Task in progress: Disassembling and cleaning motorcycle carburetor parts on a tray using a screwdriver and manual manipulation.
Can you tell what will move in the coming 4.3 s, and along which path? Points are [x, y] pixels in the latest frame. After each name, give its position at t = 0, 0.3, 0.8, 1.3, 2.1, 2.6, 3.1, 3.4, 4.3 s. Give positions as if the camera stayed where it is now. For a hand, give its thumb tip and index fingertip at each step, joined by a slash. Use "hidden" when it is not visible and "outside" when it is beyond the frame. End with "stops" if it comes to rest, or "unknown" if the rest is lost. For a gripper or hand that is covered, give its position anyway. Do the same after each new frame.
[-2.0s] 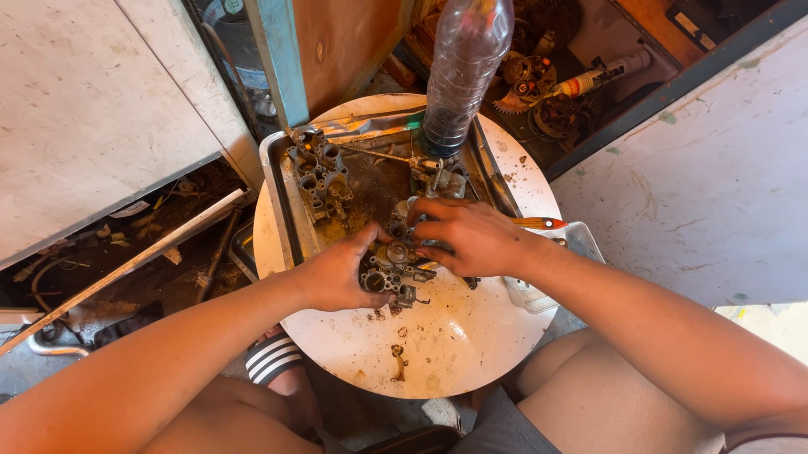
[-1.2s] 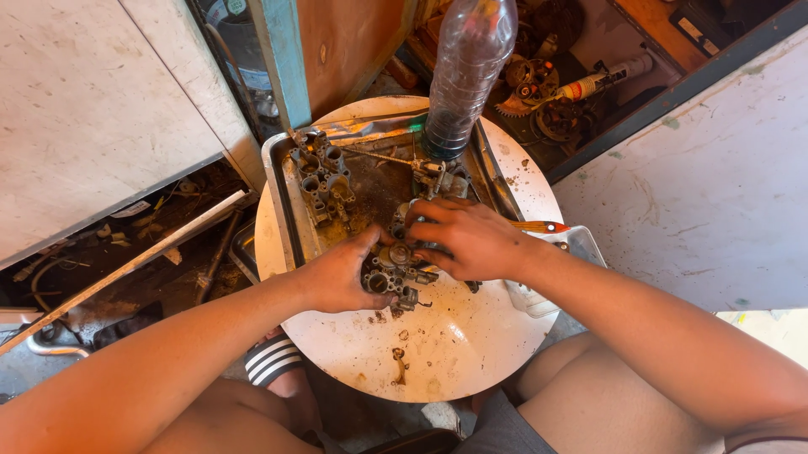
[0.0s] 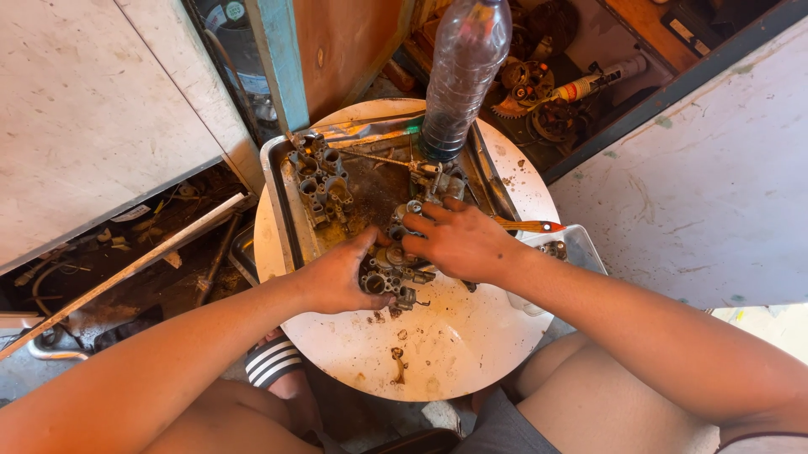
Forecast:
small carburetor part with round cap: [390, 277] [390, 281] [392, 279] [389, 276] [393, 262] [404, 279] [408, 285] [408, 282] [387, 313]
left hand: [395, 304]/[387, 248] [400, 304]/[391, 249] [397, 304]/[392, 249] [393, 297]/[384, 246] [409, 284]/[396, 236] [405, 285]/[407, 259] [410, 292]/[411, 259] [412, 287]/[403, 253] [357, 321]/[376, 271]
right hand: [416, 249]/[409, 242] [419, 253]/[408, 246] [427, 251]/[416, 248] [432, 249]/[405, 244] [494, 213]/[487, 194] [464, 231]/[450, 223] [436, 262]/[433, 256] [418, 290]/[407, 258] [418, 310]/[417, 302]

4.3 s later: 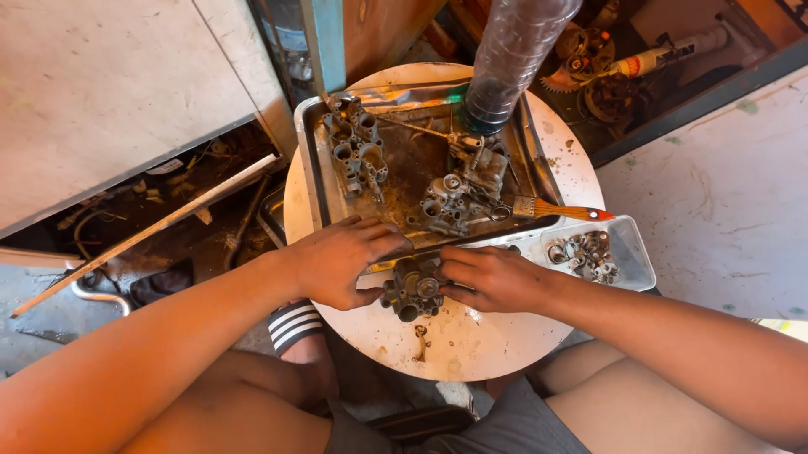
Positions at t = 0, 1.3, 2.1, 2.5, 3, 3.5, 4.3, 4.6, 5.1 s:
small carburetor part with round cap: [414, 289] [429, 296] [418, 295] [417, 301] [422, 301] [424, 303] [418, 309] stops
left hand: [382, 294]/[406, 244] [446, 308]/[405, 289] [387, 326]/[379, 300] [390, 297]/[388, 277] [396, 292]/[402, 283] [396, 291]/[403, 285] [391, 291]/[389, 291] stops
right hand: [446, 288]/[445, 280] [419, 229]/[406, 220] [414, 269]/[406, 262] [409, 282]/[406, 277] [412, 285]/[410, 283] [414, 282]/[414, 284] [408, 287]/[400, 280] [416, 289]/[407, 288] [420, 287]/[404, 282]

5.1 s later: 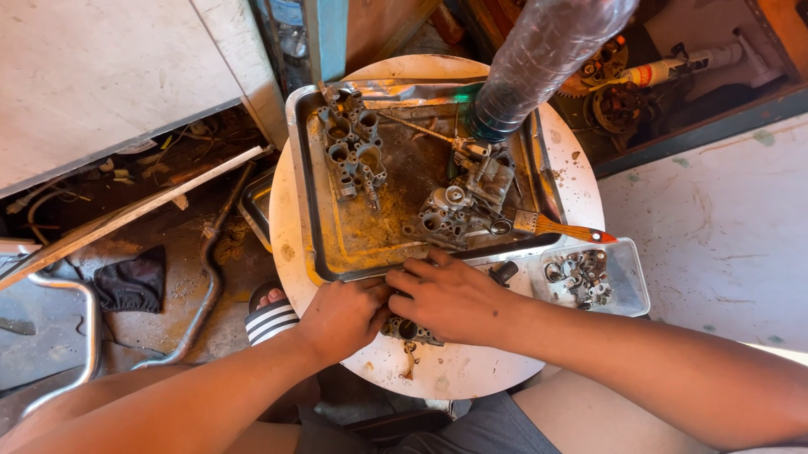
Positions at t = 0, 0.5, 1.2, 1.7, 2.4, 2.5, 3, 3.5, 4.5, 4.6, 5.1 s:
small carburetor part with round cap: [412, 327] [435, 316] [432, 331] stops
screwdriver with cream and black handle: [448, 140] [448, 140] [448, 140] [449, 140] [560, 192] [553, 214] [519, 258] [510, 262] [513, 267] [511, 267] [514, 274]
left hand: [387, 308]/[383, 304] [408, 316]/[412, 296] [397, 322]/[414, 288] [366, 188]/[414, 151] [462, 184]/[474, 153] [465, 232]/[482, 197] [474, 294]/[480, 258] [474, 300]/[473, 264] [479, 298]/[478, 292] [473, 295]/[477, 289] [465, 290]/[454, 298]
right hand: [417, 309]/[400, 302] [515, 193]/[524, 191] [461, 158]/[471, 143] [459, 159]/[472, 138] [574, 203]/[600, 132] [561, 228]/[584, 157] [530, 264]/[535, 207] [523, 270]/[531, 217] [524, 281]/[544, 229] [523, 281]/[540, 229] [537, 297]/[514, 252]

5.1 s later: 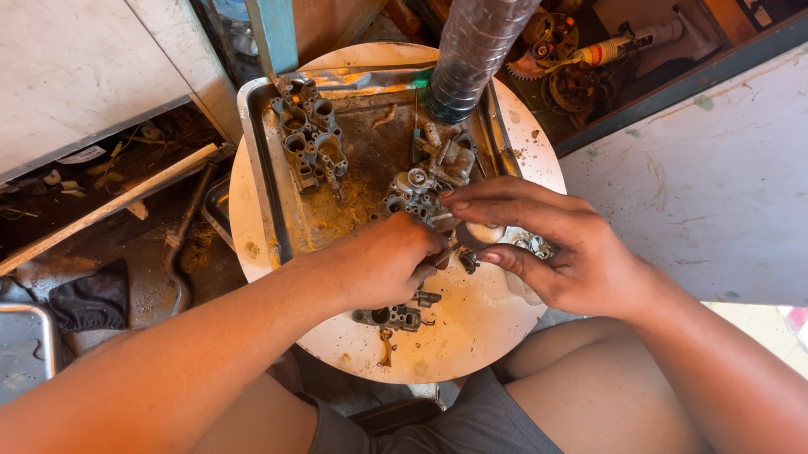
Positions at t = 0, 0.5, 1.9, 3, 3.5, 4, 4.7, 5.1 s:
small carburetor part with round cap: [394, 314] [405, 301] [405, 310] [406, 300] [407, 316] [411, 320] [405, 326] [402, 325]
screwdriver with cream and black handle: [462, 236] [458, 248] [483, 272] [474, 278] [501, 315] [478, 310] [456, 322] [468, 320]
left hand: [428, 266]/[418, 275] [418, 333]/[412, 264] [428, 314]/[419, 290] [421, 307]/[415, 286] [421, 311]/[412, 293] [424, 315]/[414, 292] [423, 316]/[405, 291] [422, 320]/[409, 300]
right hand: [485, 256]/[459, 212] [467, 266]/[458, 207] [509, 282]/[473, 257] [467, 244]/[442, 276] [493, 295]/[477, 301] [509, 188]/[486, 260] [454, 284]/[446, 255] [447, 267]/[494, 263]

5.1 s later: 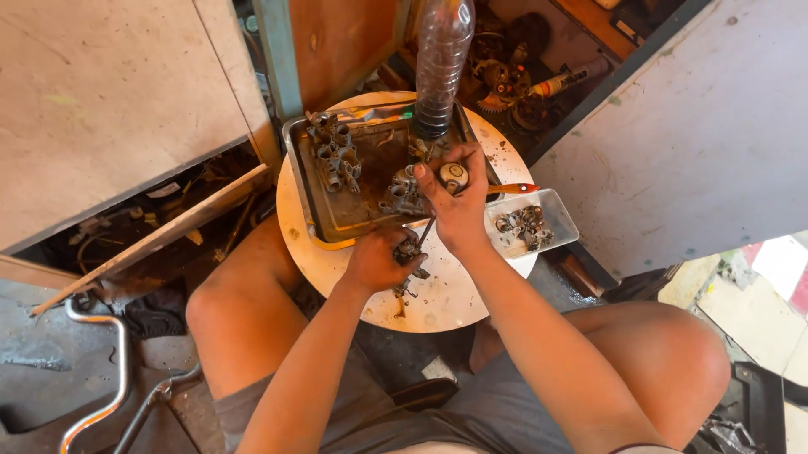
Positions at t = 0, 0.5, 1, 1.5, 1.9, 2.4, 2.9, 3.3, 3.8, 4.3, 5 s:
small carburetor part with round cap: [407, 259] [406, 259] [405, 260] [405, 254] [405, 247] [402, 242] stops
screwdriver with cream and black handle: [439, 204] [447, 208] [454, 209] [449, 204] [458, 189] [451, 189] [443, 182] [437, 178] [427, 174] [433, 184] [413, 168]
left hand: [422, 261]/[412, 250] [421, 258]/[413, 245] [426, 259]/[421, 242] [422, 248]/[418, 240] [420, 246]/[418, 228] [421, 233]/[418, 230] [420, 228]/[416, 226] stops
right hand: [420, 165]/[448, 163] [443, 163]/[453, 169] [475, 180]/[474, 162] [460, 172]/[470, 159] [486, 154]/[491, 150] [483, 157]/[484, 169] [481, 157]/[477, 175] [474, 157]/[470, 174] [425, 170]/[432, 190] [465, 144]/[455, 169] [413, 181]/[411, 187]

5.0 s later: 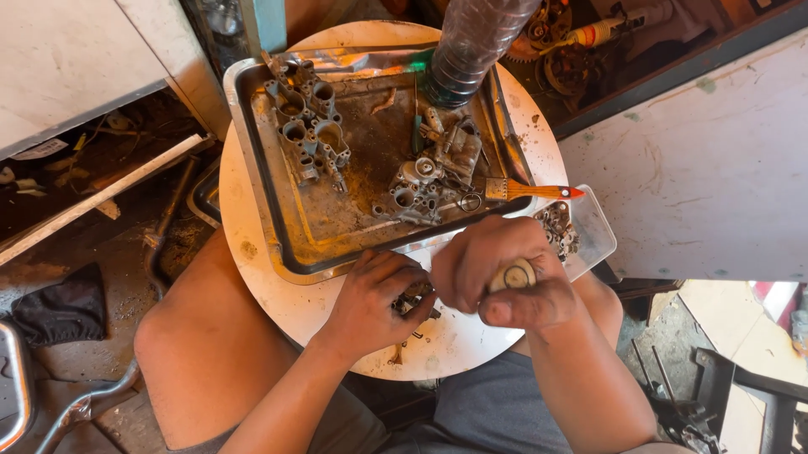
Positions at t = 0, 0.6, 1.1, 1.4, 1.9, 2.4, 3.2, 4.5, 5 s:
small carburetor part with round cap: [410, 303] [409, 305] [411, 309] [409, 313] [408, 308] [405, 304] [405, 304] [390, 331] [388, 333]
screwdriver with cream and black handle: [480, 280] [480, 301] [505, 307] [499, 306] [484, 293] [473, 288] [458, 277] [461, 334] [455, 347]
left hand: [433, 290]/[426, 286] [435, 292]/[427, 283] [436, 292]/[430, 290] [435, 295]/[434, 292] [435, 291]/[433, 288] [435, 288]/[431, 288] [433, 289]/[425, 285] [378, 329]/[376, 319] [375, 328]/[376, 320]
right hand: [484, 320]/[472, 316] [495, 346]/[485, 291] [505, 330]/[545, 282] [517, 344]/[503, 328] [494, 366]/[538, 329] [493, 360]/[533, 326] [453, 273]/[471, 314] [480, 327]/[499, 287] [461, 334]/[481, 304]

